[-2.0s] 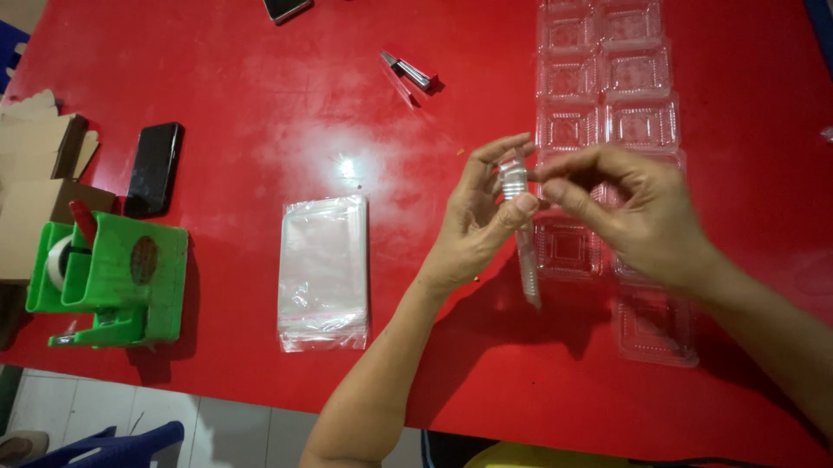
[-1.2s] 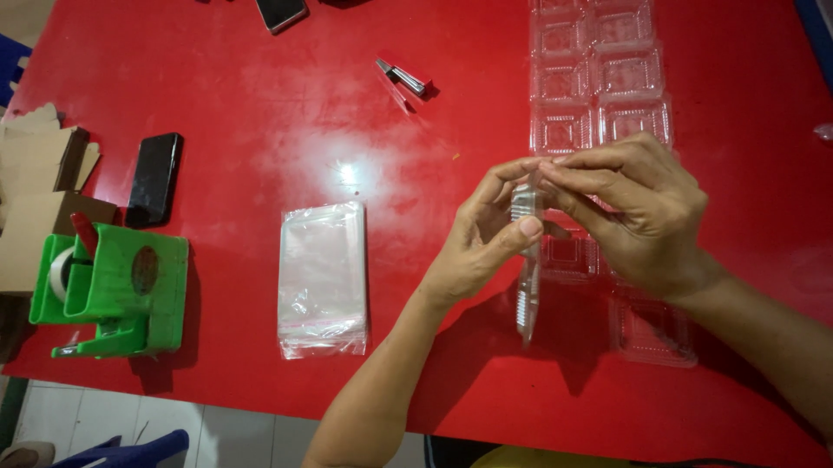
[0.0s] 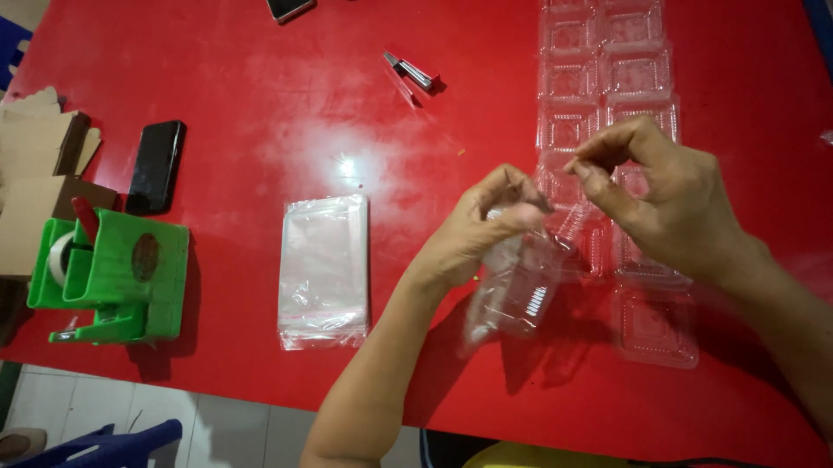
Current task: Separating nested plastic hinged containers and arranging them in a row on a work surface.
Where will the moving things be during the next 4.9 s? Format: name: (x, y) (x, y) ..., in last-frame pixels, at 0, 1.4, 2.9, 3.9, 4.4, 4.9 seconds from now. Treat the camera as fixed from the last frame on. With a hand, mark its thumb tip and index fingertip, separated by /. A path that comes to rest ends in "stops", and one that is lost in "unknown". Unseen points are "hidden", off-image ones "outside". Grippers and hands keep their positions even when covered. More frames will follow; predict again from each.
stack of clear plastic hinged containers: (495, 273) (464, 231) (480, 248) (495, 262) stops
clear plastic hinged container: (547, 257) (574, 283) stops
left hand: (527, 213)/(532, 200) (446, 139)/(475, 157) (486, 156)/(531, 151) (490, 154)/(554, 158) (485, 152)/(553, 159) (493, 156)/(556, 167)
right hand: (582, 178)/(585, 160) (583, 231)/(577, 213) (656, 94)/(652, 90) (533, 208)/(525, 177) (535, 205)/(533, 180) (545, 209)/(544, 194)

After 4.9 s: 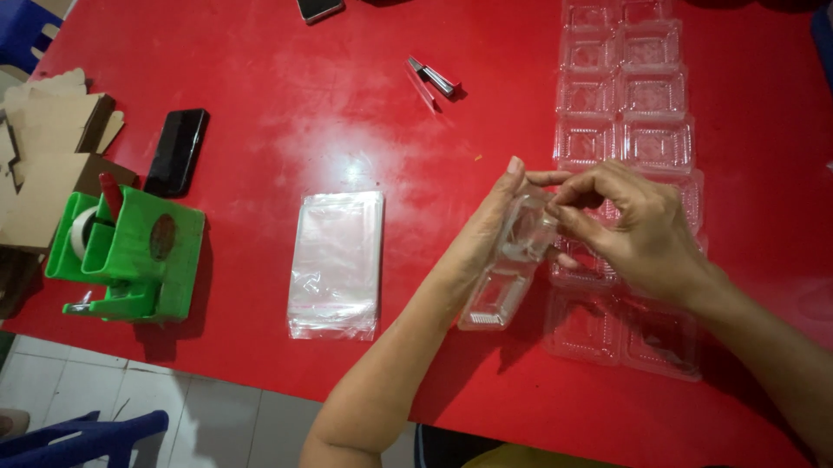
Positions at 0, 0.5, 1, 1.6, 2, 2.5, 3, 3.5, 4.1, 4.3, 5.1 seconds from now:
stack of clear plastic hinged containers: (512, 260) (508, 250) (496, 251) (500, 244) (486, 228) (486, 235) (469, 220) (467, 214) stops
clear plastic hinged container: hidden hidden (516, 250) (525, 255) (507, 282) (547, 255) (497, 187) (493, 133) (502, 46) (507, 54) (533, 30)
left hand: (520, 162)/(575, 178) (535, 185)/(570, 173) (508, 163)/(554, 167) (523, 194)/(541, 173) (504, 177)/(515, 158) (509, 180)/(518, 172) (477, 170)/(487, 159) (470, 152)/(491, 156) (465, 143)/(498, 146) (469, 142)/(498, 144) (473, 143)/(498, 143)
right hand: (561, 218)/(562, 204) (569, 209)/(569, 197) (568, 210)/(576, 198) (572, 187)/(574, 174) (547, 203)/(538, 178) (530, 153)/(526, 142) (551, 259)/(527, 232) (545, 163)/(521, 166) (500, 62)/(506, 58) (523, 100)/(512, 68) (505, 84)/(522, 73)

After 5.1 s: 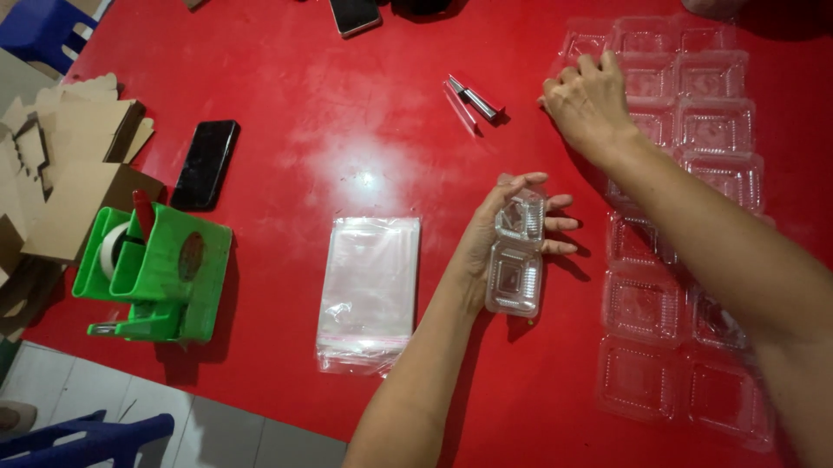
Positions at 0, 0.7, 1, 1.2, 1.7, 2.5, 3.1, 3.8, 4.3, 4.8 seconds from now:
stack of clear plastic hinged containers: (517, 247) (516, 248) (516, 247) (515, 246) (541, 262) (549, 268) (553, 271) (562, 269) stops
left hand: (522, 177)/(546, 177) (522, 178)/(546, 178) (514, 172)/(547, 176) (500, 173)/(543, 175) (539, 194)/(602, 201) (554, 198)/(608, 206) (557, 200)/(613, 215) (573, 211)/(584, 183) (571, 206)/(584, 182) (598, 234)/(595, 184)
right hand: (545, 109)/(563, 98) (561, 111)/(561, 99) (568, 114)/(563, 101) (541, 137)/(538, 116) (589, 222)/(586, 193) (591, 224)/(594, 199) (595, 220)/(599, 200) (574, 249)/(567, 241) (582, 248)/(567, 242) (599, 243)/(592, 245)

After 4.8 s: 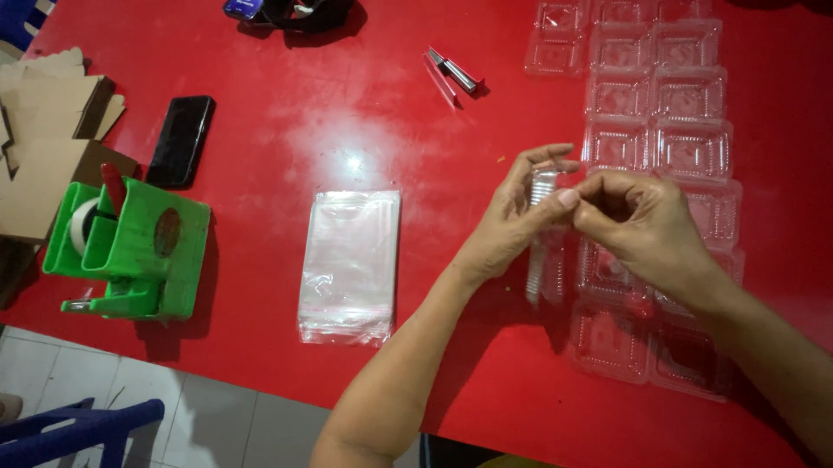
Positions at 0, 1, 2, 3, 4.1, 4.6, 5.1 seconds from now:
stack of clear plastic hinged containers: (538, 237) (518, 246) (507, 218) (509, 216) (536, 239) stops
clear plastic hinged container: (557, 247) (539, 186) (540, 72) stops
left hand: (570, 197)/(570, 149) (526, 172)/(578, 155) (491, 144)/(519, 140) (486, 141)/(526, 139) (525, 164)/(592, 176) (522, 163)/(591, 169) (528, 164)/(598, 162)
right hand: (573, 208)/(566, 210) (596, 166)/(596, 130) (586, 28)/(590, 22) (565, 72)/(567, 66) (574, 187)/(576, 165) (574, 186)/(577, 167) (573, 196)/(578, 179)

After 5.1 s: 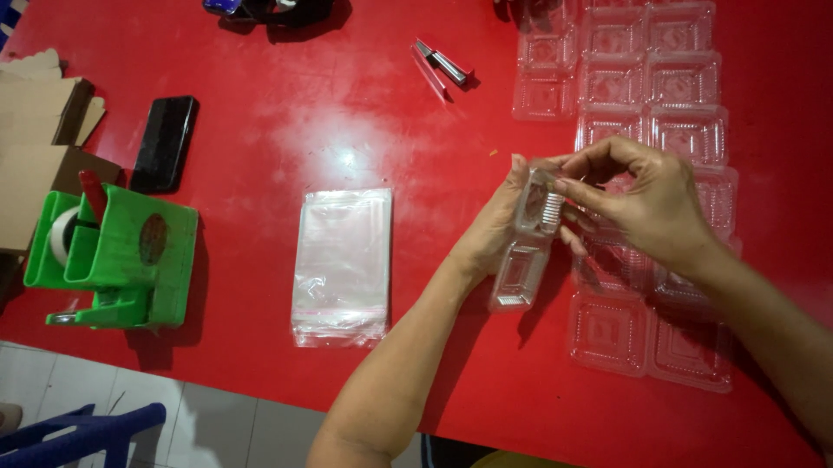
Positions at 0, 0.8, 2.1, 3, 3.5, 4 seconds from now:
stack of clear plastic hinged containers: (530, 238) (525, 237) (530, 229) (483, 201) stops
clear plastic hinged container: (544, 73) (544, 73) (544, 73) (544, 73) (544, 73) (525, 54)
clear plastic hinged container: hidden hidden (547, 219) (540, 127) (533, 116) (539, 109)
left hand: (518, 159)/(590, 154) (534, 159)/(583, 172) (555, 200)/(557, 147) (466, 148)/(472, 125) stops
right hand: (566, 190)/(571, 173) (570, 190)/(571, 183) (572, 181)/(576, 164) (568, 75)/(564, 61) (537, 73)/(535, 60) (545, 59)/(553, 41)

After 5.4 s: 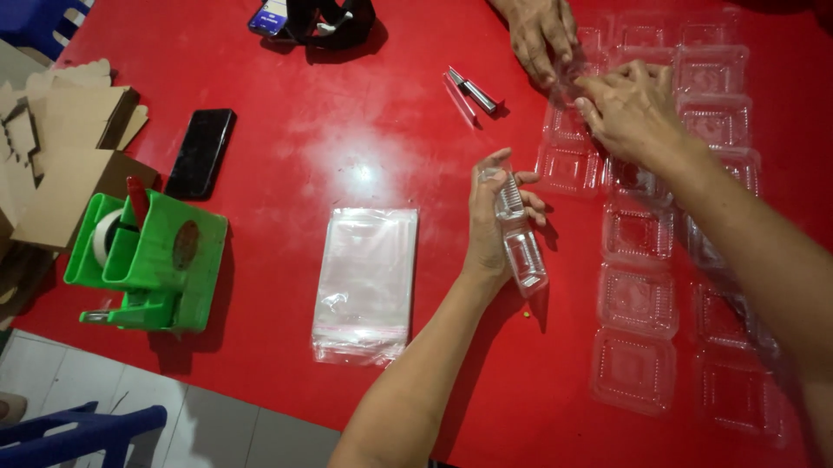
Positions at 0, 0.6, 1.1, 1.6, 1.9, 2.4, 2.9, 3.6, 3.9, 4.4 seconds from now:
stack of clear plastic hinged containers: (515, 230) (516, 228) (517, 230) (518, 231) (541, 246) (570, 274) (570, 275) (570, 273) (561, 267) (538, 252)
clear plastic hinged container: hidden hidden hidden hidden hidden hidden hidden hidden (582, 264) (603, 227)
left hand: (502, 172)/(509, 155) (504, 174)/(511, 155) (504, 181)/(505, 156) (507, 179)/(508, 156) (538, 194)/(561, 167) (591, 224)/(621, 205) (590, 223)/(625, 208) (588, 221)/(614, 200) (575, 220)/(604, 185) (550, 197)/(573, 173)
right hand: (576, 104)/(581, 84) (692, 136)/(677, 114) (724, 199)/(708, 165) (763, 196)/(750, 171) (703, 209)/(692, 178) (610, 220)/(612, 192) (610, 219)/(613, 194) (609, 232)/(614, 208) (621, 220)/(624, 207) (643, 193)/(640, 169)

